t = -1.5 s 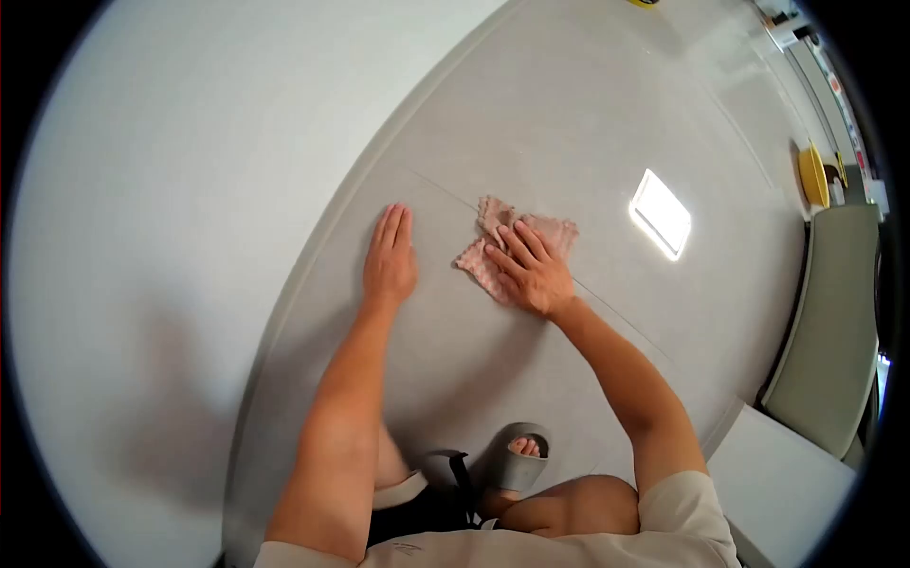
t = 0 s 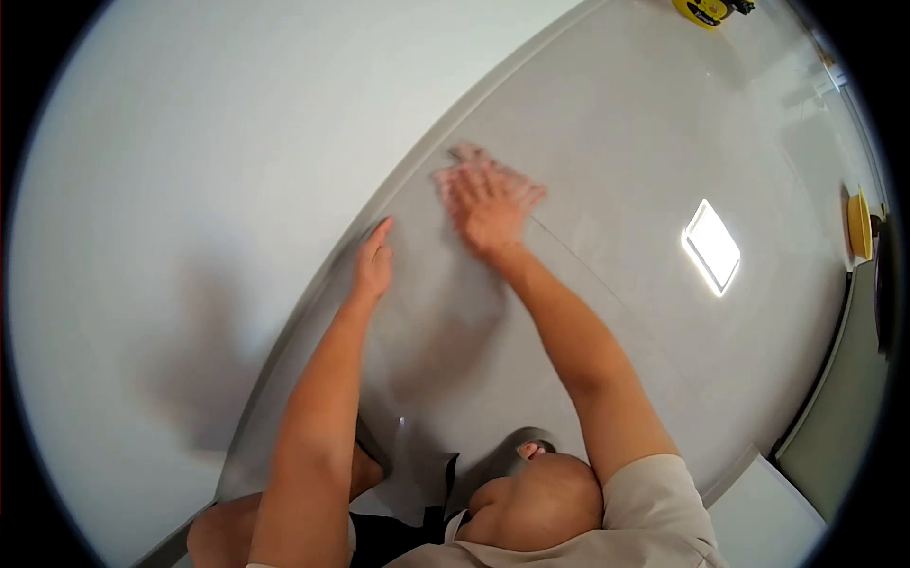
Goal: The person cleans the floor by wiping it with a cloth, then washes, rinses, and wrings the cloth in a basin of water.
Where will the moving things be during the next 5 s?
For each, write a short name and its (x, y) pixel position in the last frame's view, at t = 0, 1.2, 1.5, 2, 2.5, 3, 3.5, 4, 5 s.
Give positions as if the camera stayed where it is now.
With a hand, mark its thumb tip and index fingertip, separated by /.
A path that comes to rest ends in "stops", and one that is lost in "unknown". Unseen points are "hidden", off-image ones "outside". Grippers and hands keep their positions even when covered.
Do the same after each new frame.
pink striped cloth: (485, 189) (612, 263) (603, 313) (650, 333) (667, 347) (683, 280) (690, 320) (676, 334) (643, 298)
left hand: (385, 250)/(390, 221) (482, 249)/(492, 218) (526, 260)/(532, 230) (558, 276)/(564, 245) (578, 273)/(575, 239) unknown
right hand: (456, 208)/(455, 178) (582, 264)/(599, 237) (575, 325)/(586, 297) (621, 344)/(635, 321) (638, 360)/(655, 337) (664, 284)/(694, 270) (674, 325)/(697, 313) (656, 344)/(669, 333) (621, 303)/(627, 298)

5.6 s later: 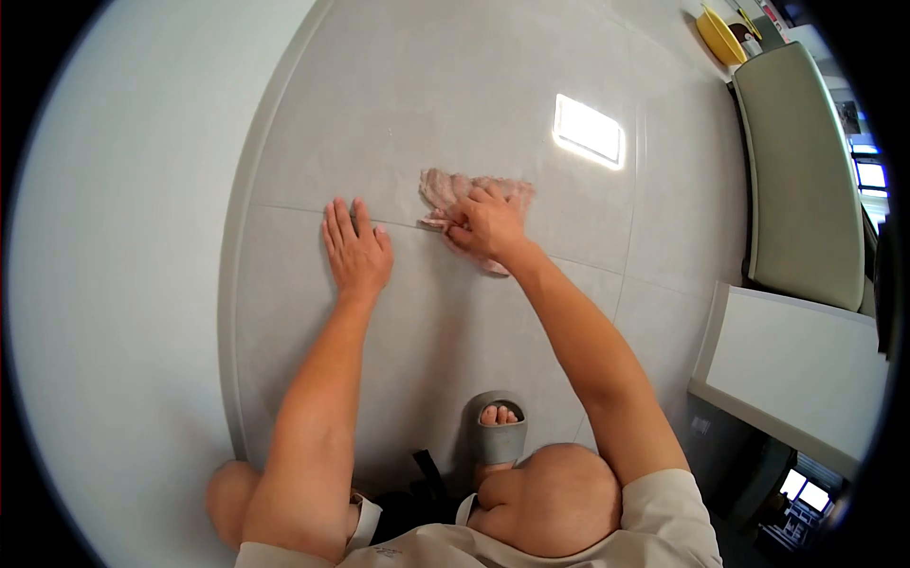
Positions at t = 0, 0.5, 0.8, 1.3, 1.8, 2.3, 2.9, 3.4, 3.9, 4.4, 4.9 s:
pink striped cloth: (476, 213) (499, 221) (521, 230) (483, 260) (528, 202) (554, 217) (543, 181) (575, 206) (544, 185) (526, 147) (508, 254)
left hand: (377, 227)/(355, 198) (377, 226)/(357, 199) (377, 228)/(357, 200) (371, 227)/(354, 200) (369, 230)/(356, 203) (432, 230)/(415, 201) (414, 241)/(406, 218) (465, 221)/(470, 199) (500, 169)/(494, 156) (474, 80)/(469, 84) (459, 282)/(469, 270)
right hand: (456, 233)/(464, 225) (482, 233)/(491, 226) (493, 245)/(503, 240) (451, 280)/(444, 255) (519, 223)/(497, 204) (542, 232)/(549, 208) (563, 191)/(560, 187) (606, 170)/(581, 167) (576, 150)/(554, 169) (567, 127)/(547, 126) (520, 288)/(513, 283)

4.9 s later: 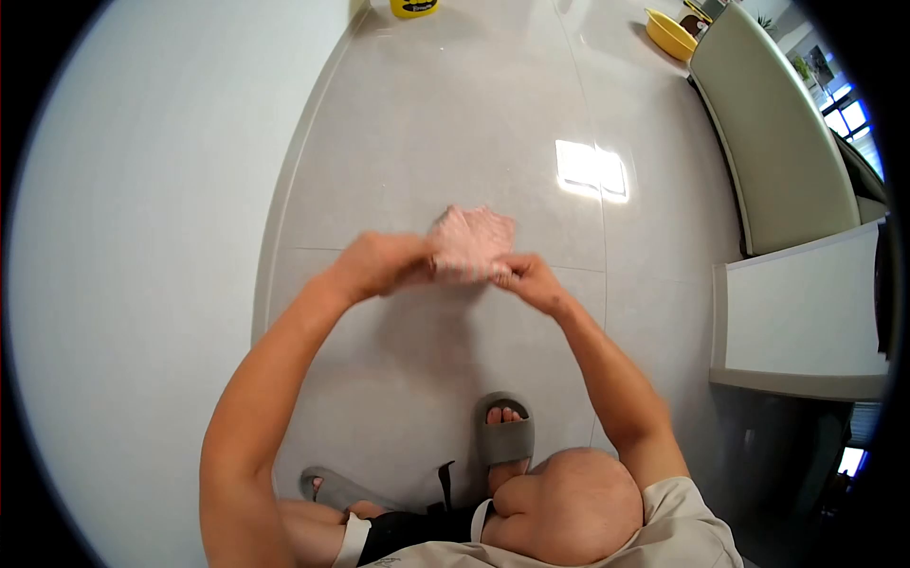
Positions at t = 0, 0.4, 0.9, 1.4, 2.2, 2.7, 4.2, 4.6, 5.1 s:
pink striped cloth: (466, 246) (478, 273) (476, 264) (527, 291) (531, 234) (556, 261) (561, 196) (575, 183) (566, 256)
left hand: (425, 264)/(431, 254) (466, 259)/(468, 250) (396, 268)/(396, 251) (415, 253)/(401, 230) (420, 238)/(404, 218) (423, 238)/(409, 217) unknown
right hand: (487, 277)/(484, 277) (497, 288)/(495, 308) (460, 284)/(466, 263) (500, 303)/(531, 281) (503, 238)/(534, 220) (529, 271)/(559, 248) (540, 205)/(561, 181) (557, 189)/(576, 170) (547, 264)/(539, 243)

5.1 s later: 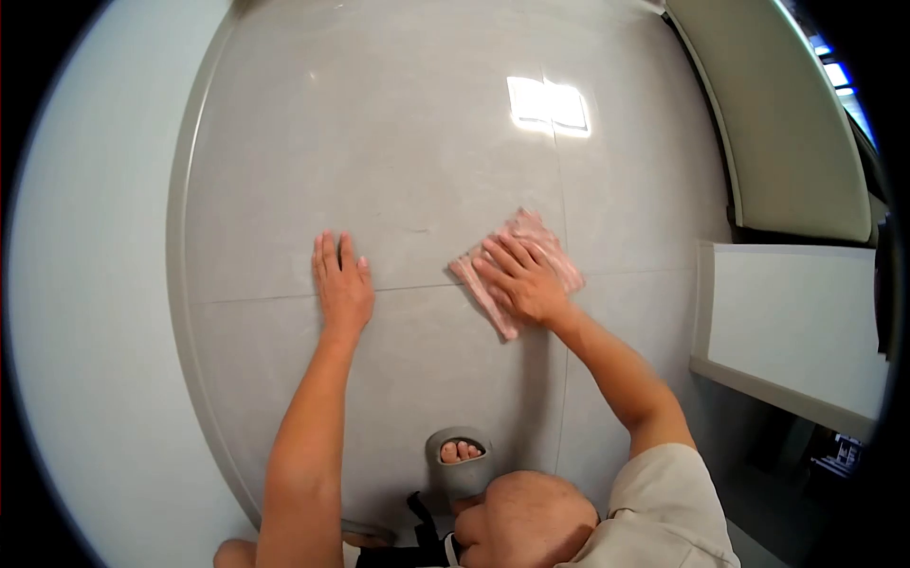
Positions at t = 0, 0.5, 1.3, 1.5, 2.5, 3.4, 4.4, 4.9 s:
pink striped cloth: (516, 273) (502, 244) (394, 256) (389, 171) (360, 244) (310, 262) (289, 267) (286, 266)
left hand: (360, 261)/(343, 235) (340, 264)/(335, 237) (296, 276)/(278, 254) (293, 278)/(279, 256) (233, 312)/(221, 293) (242, 329)/(226, 312) (232, 327)/(218, 307) (229, 327)/(215, 310)
right hand: (493, 284)/(480, 259) (476, 270)/(456, 247) (386, 288)/(358, 270) (368, 197)/(349, 177) (346, 277)/(320, 254) (305, 293)/(297, 282) (281, 298)/(280, 288) (278, 297)/(275, 287)

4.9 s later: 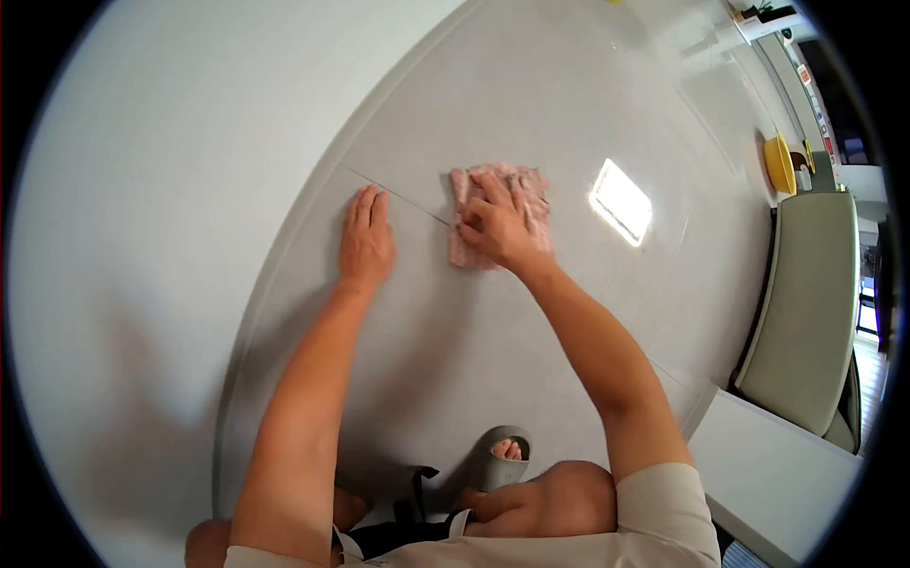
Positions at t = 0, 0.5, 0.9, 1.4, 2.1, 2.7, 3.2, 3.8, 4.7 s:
pink striped cloth: (499, 214) (433, 176) (403, 164) (400, 159) (491, 244) (541, 212) (483, 166) (467, 131) (614, 194)
left hand: (381, 218)/(380, 191) (352, 222)/(348, 192) (341, 225)/(339, 199) (338, 223)/(336, 198) (340, 226)/(343, 196) (379, 195)/(406, 172) (386, 174)/(386, 145) (386, 164)/(389, 133) (489, 167)/(491, 143)
right hand: (464, 232)/(471, 223) (394, 191)/(401, 183) (364, 178)/(369, 170) (366, 173)/(372, 164) (459, 275)/(455, 235) (507, 236)/(497, 204) (446, 180)/(441, 150) (428, 155)/(418, 127) (585, 177)/(604, 160)

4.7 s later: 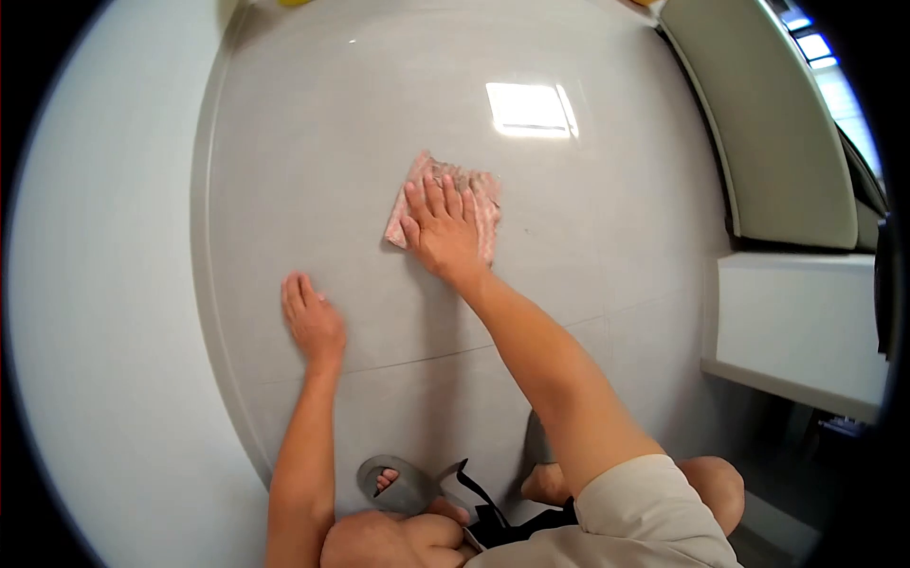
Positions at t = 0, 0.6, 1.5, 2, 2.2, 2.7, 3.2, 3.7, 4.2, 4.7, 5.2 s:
pink striped cloth: (444, 210) (490, 254) (496, 246) (498, 254) (503, 307) (518, 262) (539, 328) (540, 321) (536, 263) (570, 347) (540, 256)
left hand: (316, 297)/(300, 275) (321, 295)/(305, 273) (400, 273)/(393, 242) (420, 287)/(402, 256) (418, 286)/(402, 256) (425, 282)/(407, 257) (421, 282)/(404, 257) (423, 282)/(406, 257) stops
right hand: (402, 223)/(407, 185) (479, 291)/(453, 273) (457, 255)/(492, 223) (473, 265)/(486, 238) (481, 322)/(492, 295) (496, 269)/(514, 243) (517, 339)/(545, 318) (529, 336)/(546, 315) (526, 280)/(539, 254) (563, 336)/(583, 332) (525, 255)/(533, 232)

